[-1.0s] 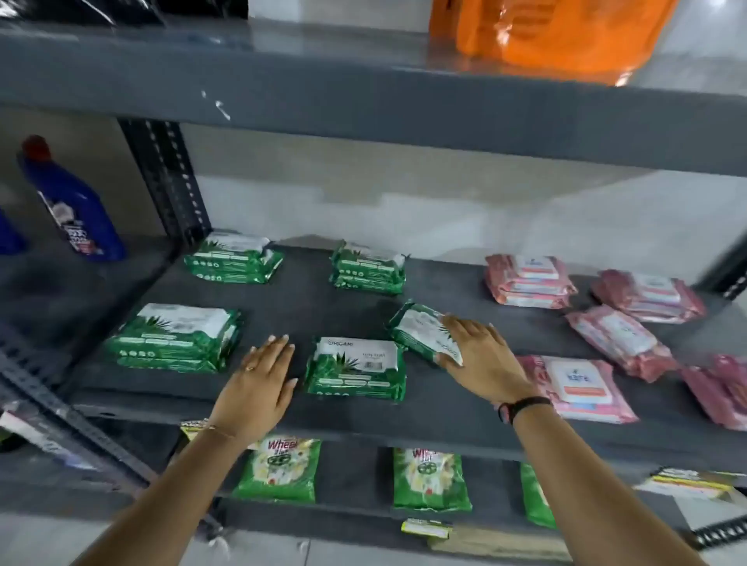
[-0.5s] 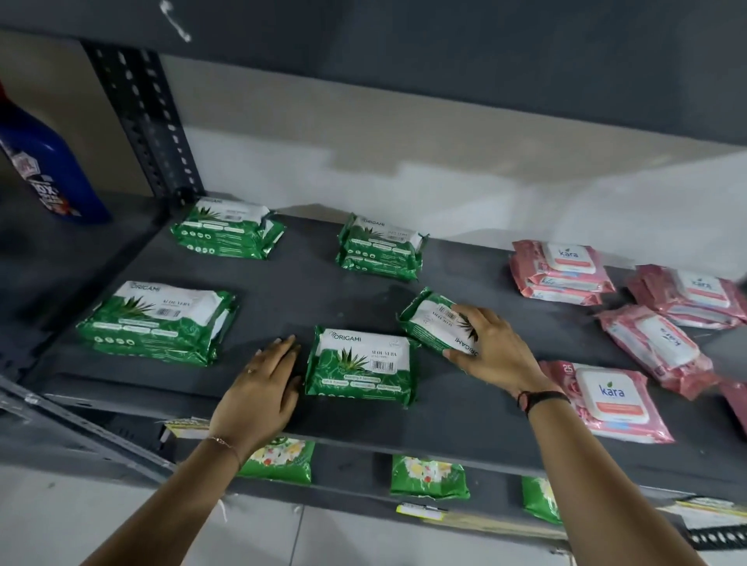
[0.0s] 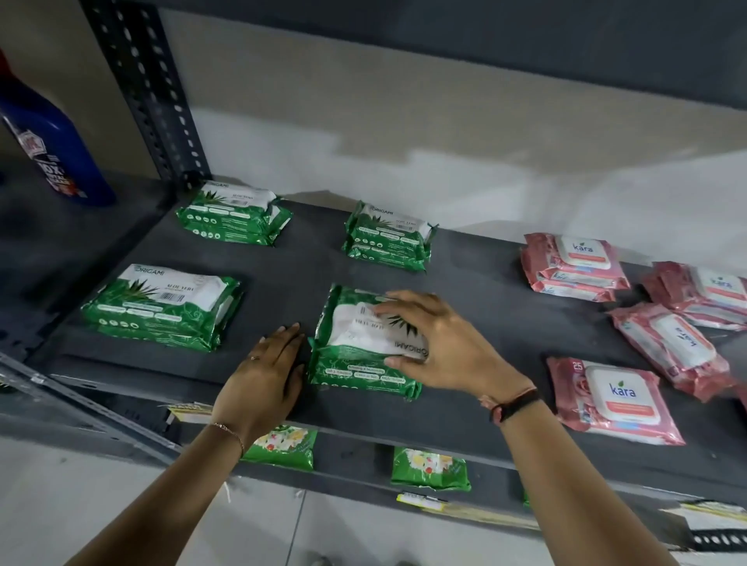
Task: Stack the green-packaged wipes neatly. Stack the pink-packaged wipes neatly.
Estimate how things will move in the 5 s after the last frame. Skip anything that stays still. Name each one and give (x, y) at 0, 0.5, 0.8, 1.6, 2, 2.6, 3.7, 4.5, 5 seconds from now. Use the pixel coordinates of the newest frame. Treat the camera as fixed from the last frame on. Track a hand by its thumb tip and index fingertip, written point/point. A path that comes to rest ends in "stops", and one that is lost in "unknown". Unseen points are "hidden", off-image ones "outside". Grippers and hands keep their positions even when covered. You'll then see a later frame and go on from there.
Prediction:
green aloe vera wipes pack: (373, 330) (368, 339) (370, 345) (381, 348) (360, 343) (368, 346) stops
pink Kara wipes pack: (673, 348) (673, 348) (673, 348) (673, 348) (673, 348) (673, 348) (692, 347) (646, 387) (649, 398)
left hand: (299, 365)/(295, 344) (300, 364)/(298, 343) (299, 365)/(297, 342) (299, 365)/(298, 343) (294, 368)/(296, 341) (278, 341)/(280, 305) (515, 396)/(493, 377) stops
right hand: (384, 360)/(374, 305) (374, 358)/(362, 311) (355, 354)/(372, 306) (415, 342)/(347, 313) (355, 378)/(357, 299) (387, 361)/(401, 282) (678, 355)/(696, 316) (653, 410)/(631, 348) (655, 402)/(621, 355)

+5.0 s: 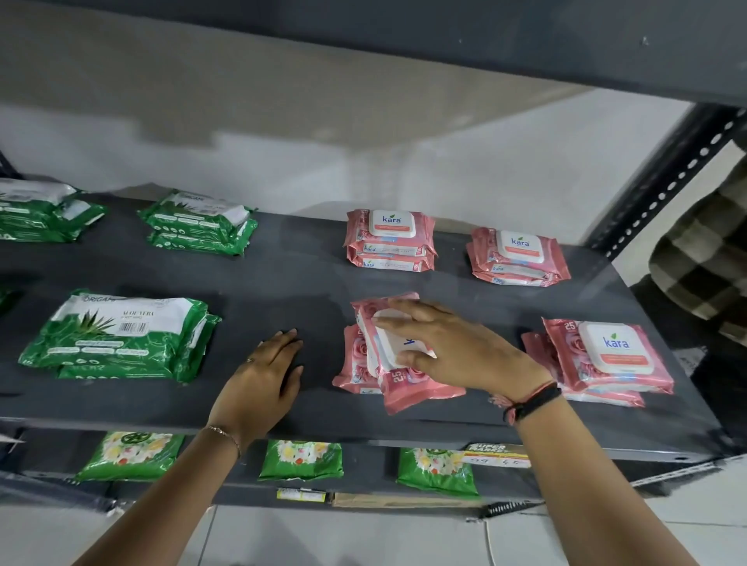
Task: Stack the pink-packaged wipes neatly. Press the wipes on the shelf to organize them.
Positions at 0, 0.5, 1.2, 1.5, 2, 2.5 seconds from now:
left hand: (300, 367)/(296, 350) (299, 367)/(295, 350) (301, 367)/(297, 350) (301, 367)/(297, 352) (151, 287)/(139, 263) (158, 302)/(152, 285)
right hand: (395, 353)/(373, 312) (404, 385)/(375, 309) (390, 378)/(382, 297) (373, 356)/(390, 281) (358, 296)/(383, 269) (366, 307)/(376, 285)

